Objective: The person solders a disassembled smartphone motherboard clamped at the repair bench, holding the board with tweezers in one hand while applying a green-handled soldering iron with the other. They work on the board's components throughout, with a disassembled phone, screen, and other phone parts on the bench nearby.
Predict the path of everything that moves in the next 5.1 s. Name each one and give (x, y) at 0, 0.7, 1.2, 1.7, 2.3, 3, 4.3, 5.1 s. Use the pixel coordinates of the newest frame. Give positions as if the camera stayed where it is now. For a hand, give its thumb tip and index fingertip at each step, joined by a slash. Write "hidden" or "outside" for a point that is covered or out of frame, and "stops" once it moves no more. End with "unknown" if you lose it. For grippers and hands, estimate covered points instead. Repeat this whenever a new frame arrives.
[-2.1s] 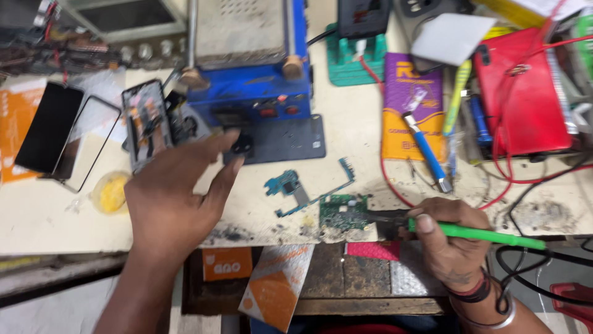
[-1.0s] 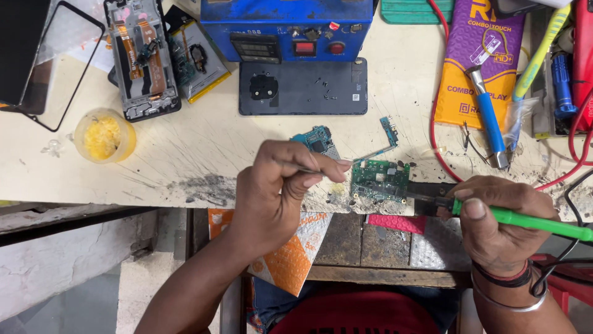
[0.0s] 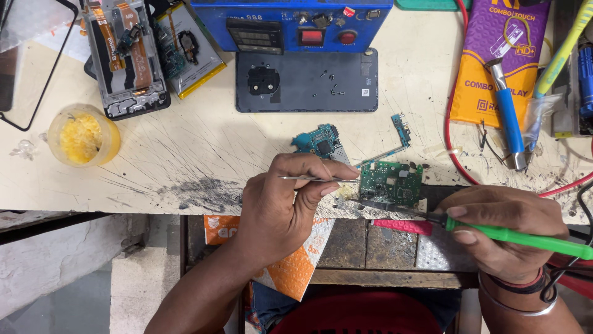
green-handled soldering iron: (477, 230) (509, 223) (494, 228) stops
metal tweezers: (318, 179) (317, 186) (325, 191) stops
left hand: (332, 180)/(323, 171) (337, 188)/(324, 176) (342, 193)/(330, 184) stops
right hand: (456, 224)/(464, 211) (507, 215)/(508, 205) (488, 213)/(496, 210) (486, 215)/(491, 208) (486, 211)/(493, 209) (486, 213)/(494, 210) (487, 210)/(496, 208) (491, 214)/(494, 213)

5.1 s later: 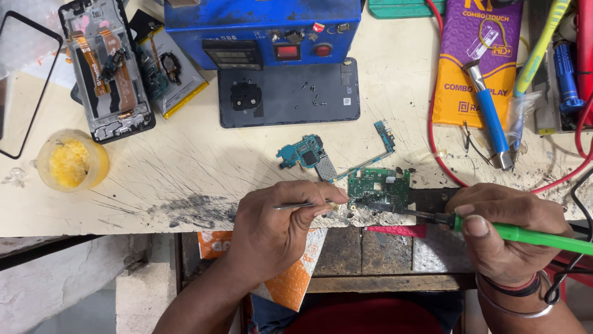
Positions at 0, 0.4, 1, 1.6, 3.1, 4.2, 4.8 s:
green-handled soldering iron: (482, 227) (489, 228) (491, 228) (492, 226) (492, 224) (497, 223) (490, 228)
metal tweezers: (310, 204) (311, 203) (311, 203) (311, 206) (314, 211) (302, 208) (316, 223)
left hand: (328, 206)/(317, 197) (327, 205)/(317, 198) (328, 206)/(317, 196) (326, 209)/(319, 198) (330, 213)/(323, 203) (322, 209)/(318, 199) (332, 220)/(327, 215)
right hand: (478, 216)/(482, 214) (488, 212)/(494, 211) (490, 210)/(496, 211) (491, 210)/(499, 209) (493, 209)/(500, 208) (498, 207)/(500, 208) (488, 212)/(494, 215)

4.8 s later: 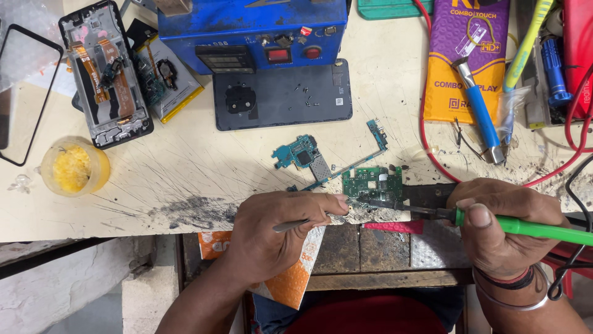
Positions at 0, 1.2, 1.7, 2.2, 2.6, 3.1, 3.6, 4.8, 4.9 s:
green-handled soldering iron: (482, 221) (479, 220) (479, 219) (479, 219) (478, 219) (478, 220) (478, 220) (478, 207) (476, 207)
metal tweezers: (310, 220) (314, 216) (313, 215) (314, 215) (313, 215) (313, 215) (313, 213) (312, 203) (312, 201)
left hand: (326, 217)/(320, 212) (330, 219)/(323, 208) (329, 219)/(324, 208) (327, 218)/(322, 207) (327, 219)/(324, 207) (327, 220)/(322, 208) (326, 218)/(321, 207) (322, 201)/(318, 194) (321, 200)/(318, 194)
right hand: (479, 205)/(486, 208) (475, 203)/(481, 208) (473, 206)/(479, 209) (472, 202)/(478, 207) (472, 203)/(479, 207) (471, 205)/(476, 210) (474, 203)/(478, 206) (462, 189)/(462, 196) (458, 189)/(458, 194)

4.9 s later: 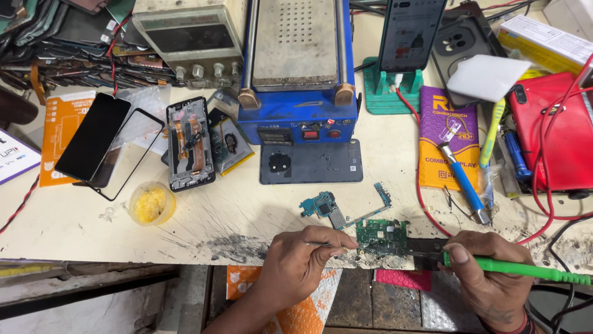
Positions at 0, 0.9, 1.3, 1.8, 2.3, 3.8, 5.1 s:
green-handled soldering iron: (473, 263) (467, 258) (466, 259) (467, 259) (465, 260) (458, 253) (459, 255)
right hand: (456, 245)/(457, 251) (450, 243)/(450, 248) (449, 244)/(451, 249) (450, 244)/(451, 251) (449, 242)/(451, 253) stops

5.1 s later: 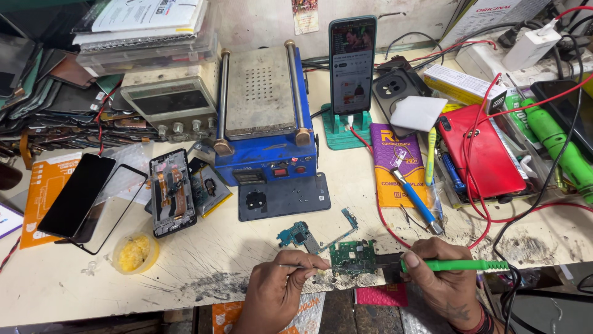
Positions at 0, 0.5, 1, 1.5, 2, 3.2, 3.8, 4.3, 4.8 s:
green-handled soldering iron: (423, 265) (423, 266) (432, 271) (437, 272) stops
right hand: (409, 256)/(414, 264) (408, 254)/(412, 263) (414, 257)/(418, 264) (421, 258)/(426, 268) (421, 258)/(427, 267) (422, 257)/(429, 268) stops

